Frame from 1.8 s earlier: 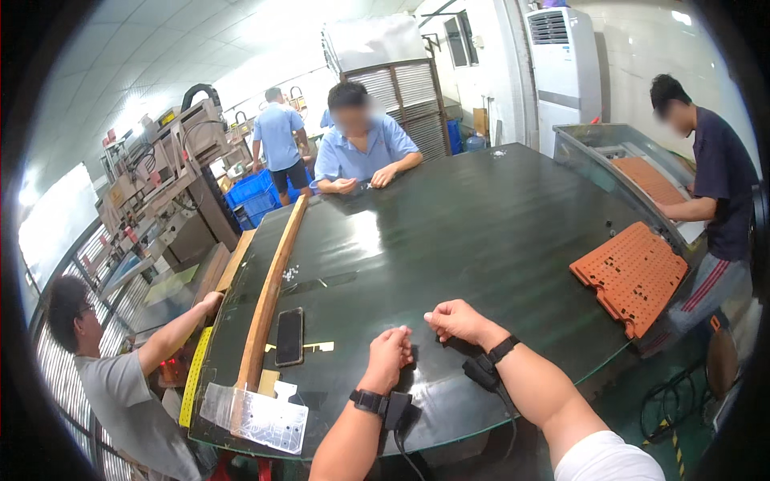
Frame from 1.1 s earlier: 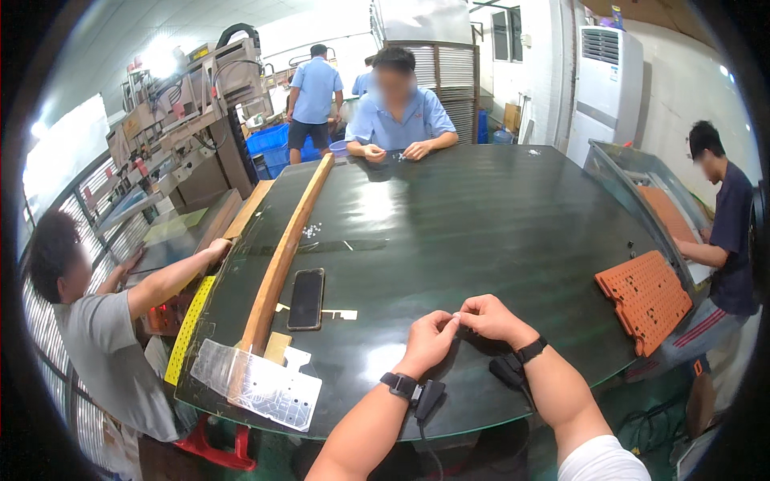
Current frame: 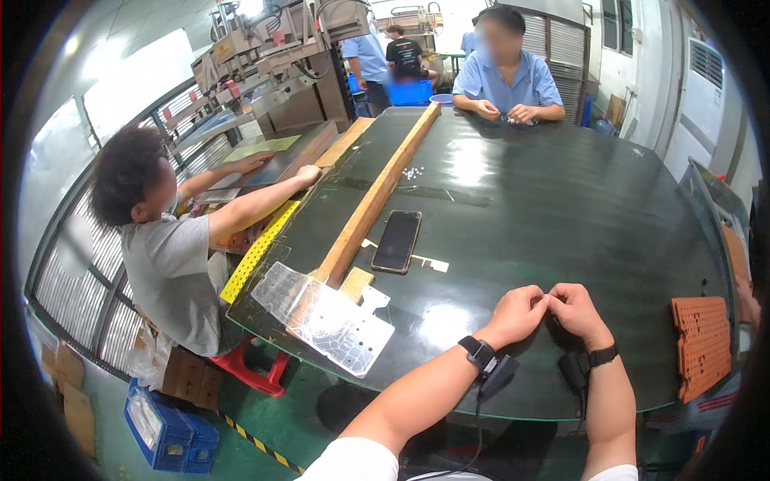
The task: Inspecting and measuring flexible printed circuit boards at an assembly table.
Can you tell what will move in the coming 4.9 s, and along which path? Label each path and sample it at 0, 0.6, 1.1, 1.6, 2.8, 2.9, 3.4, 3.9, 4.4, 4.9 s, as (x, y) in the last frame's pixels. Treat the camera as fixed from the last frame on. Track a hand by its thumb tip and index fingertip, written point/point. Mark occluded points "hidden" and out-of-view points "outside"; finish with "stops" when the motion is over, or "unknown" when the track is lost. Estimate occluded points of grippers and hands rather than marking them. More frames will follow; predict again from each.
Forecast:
tiny grey component: (547, 297) (540, 297) (540, 297) (539, 297) (551, 298) (548, 298) (535, 299) (530, 295) (526, 291) (518, 290)
left hand: (546, 299)/(540, 299) (541, 299)/(535, 297) (539, 299)/(533, 298) (537, 300)/(531, 299) (552, 301)/(546, 301) (550, 302)/(543, 300) (539, 303)/(533, 304) (543, 312)/(544, 306) (527, 299)/(523, 296) (518, 297)/(514, 297)
right hand: (546, 299)/(549, 305) (541, 299)/(542, 303) (540, 298)/(541, 302) (538, 299)/(540, 304) (549, 298)/(549, 306) (548, 298)/(547, 305) (537, 299)/(537, 304) (540, 309)/(541, 311) (527, 295)/(527, 295) (519, 291)/(523, 294)

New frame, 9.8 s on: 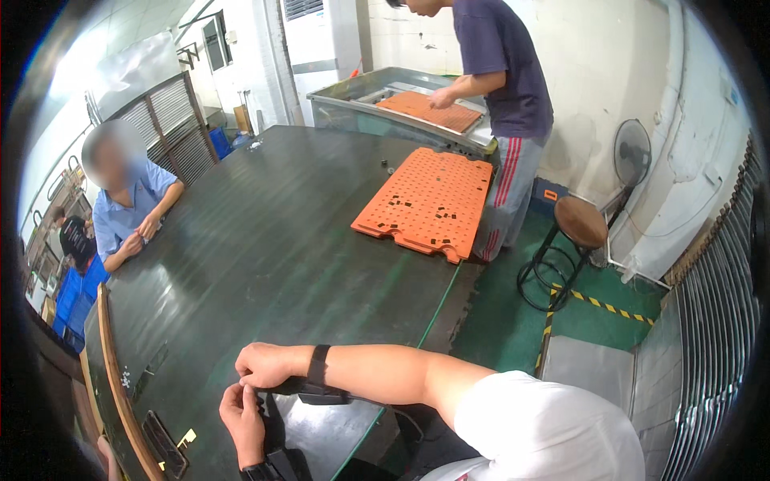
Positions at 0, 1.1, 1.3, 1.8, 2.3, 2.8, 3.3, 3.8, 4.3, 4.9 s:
tiny grey component: (243, 382) (245, 382) (248, 381) (257, 374) (258, 375) (255, 376) (265, 360) (261, 371) (255, 378) (256, 379)
left hand: (246, 385)/(250, 388) (249, 386)/(253, 388) (252, 384)/(255, 386) (262, 380)/(261, 377) (263, 380)/(261, 378) (260, 380)/(258, 379) (269, 366)/(268, 368) (266, 376)/(263, 374) (262, 382)/(260, 380) (261, 382)/(261, 381)
right hand: (246, 382)/(251, 378) (247, 382)/(253, 379) (249, 380)/(256, 377) (255, 376)/(261, 371) (257, 376)/(263, 373) (255, 377)/(261, 373) (267, 358)/(276, 357) (259, 371)/(265, 368) (255, 378)/(261, 374) (256, 378)/(263, 375)

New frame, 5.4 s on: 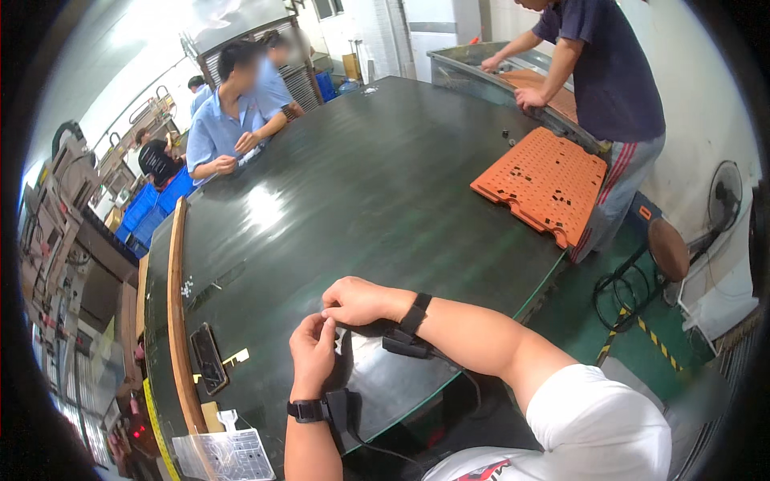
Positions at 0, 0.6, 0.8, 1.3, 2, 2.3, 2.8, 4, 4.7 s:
tiny grey component: (326, 315) (316, 318) (313, 319) (305, 322) (312, 321) (332, 312) (346, 298) hidden hidden
right hand: (326, 313)/(333, 312) (319, 316)/(326, 315) (316, 318)/(321, 317) (312, 323)/(314, 321) (315, 319)/(320, 318) (331, 312)/(337, 310) (345, 298)/(355, 298) (349, 275)/(363, 280) (348, 279)/(364, 282)

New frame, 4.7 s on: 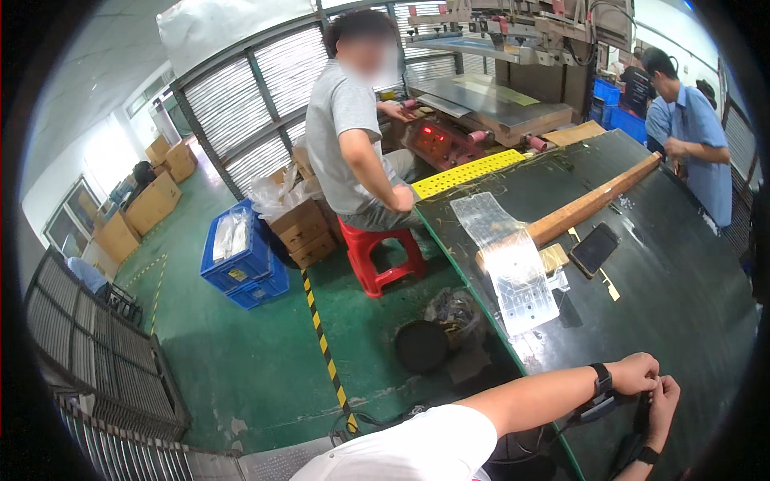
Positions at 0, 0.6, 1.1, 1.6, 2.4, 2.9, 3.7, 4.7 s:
tiny grey component: hidden (650, 380) (642, 376) (642, 375) (637, 366) (637, 365) (636, 367) (635, 372)
left hand: (651, 384)/(648, 380) (647, 388)/(645, 381) (639, 385)/(640, 375) (638, 384)/(640, 375) (634, 373)/(635, 368) (635, 372)/(635, 366) (634, 376)/(637, 367) (632, 379)/(636, 370)
right hand: (657, 376)/(653, 390) (650, 380)/(648, 385) (644, 376)/(641, 379) (645, 374)/(642, 377) (642, 366)/(640, 370) (640, 367)/(639, 370) (641, 369)/(639, 372) (642, 372)/(640, 376)

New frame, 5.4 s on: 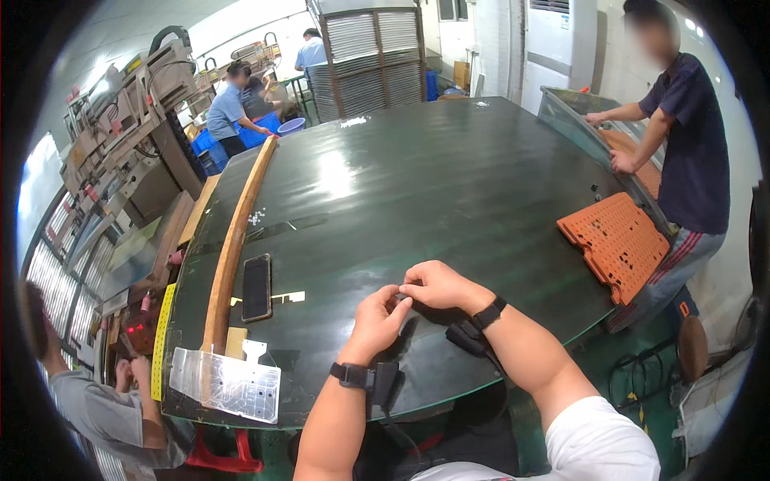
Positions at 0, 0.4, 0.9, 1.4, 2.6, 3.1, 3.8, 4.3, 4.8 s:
tiny grey component: (401, 296) (414, 287) (412, 287) (414, 287) (414, 288) (412, 286) (412, 292) hidden hidden
right hand: (403, 289)/(409, 289) (412, 285)/(419, 285) (415, 281)/(423, 285) (414, 284)/(422, 285) (415, 282)/(423, 285) (414, 282)/(423, 283) (412, 286)/(421, 287) (379, 281)/(381, 277) (359, 290)/(363, 283)

